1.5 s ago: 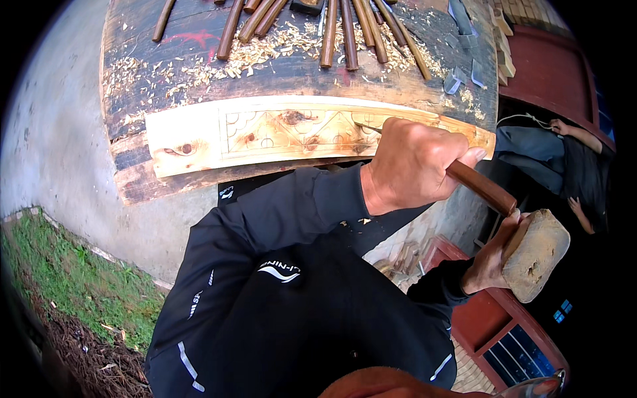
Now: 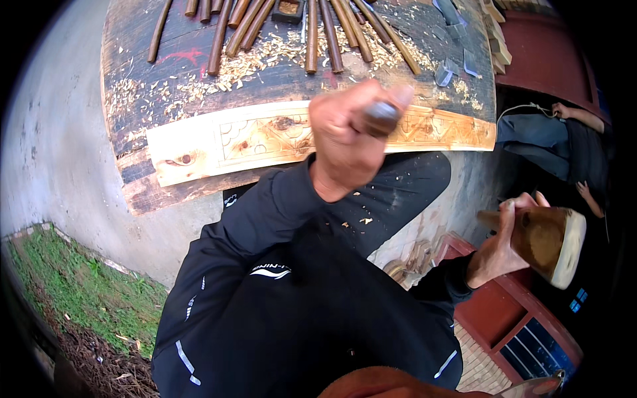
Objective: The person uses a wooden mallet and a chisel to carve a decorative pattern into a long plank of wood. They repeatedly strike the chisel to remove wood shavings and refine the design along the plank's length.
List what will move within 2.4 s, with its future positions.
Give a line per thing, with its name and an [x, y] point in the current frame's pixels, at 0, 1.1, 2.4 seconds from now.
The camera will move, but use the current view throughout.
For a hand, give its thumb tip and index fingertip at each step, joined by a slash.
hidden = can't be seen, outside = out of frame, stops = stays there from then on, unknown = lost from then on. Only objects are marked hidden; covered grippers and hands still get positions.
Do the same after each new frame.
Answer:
chisel with brown wooden handle: [370, 118] [394, 208] [433, 176]
wooden mallet: [539, 239] [463, 193] [537, 267]
left hand: [414, 100]/[376, 135] [425, 219]/[406, 208] [463, 171]/[435, 170]
right hand: [510, 199]/[536, 194] [447, 189]/[447, 178] [526, 232]/[542, 231]

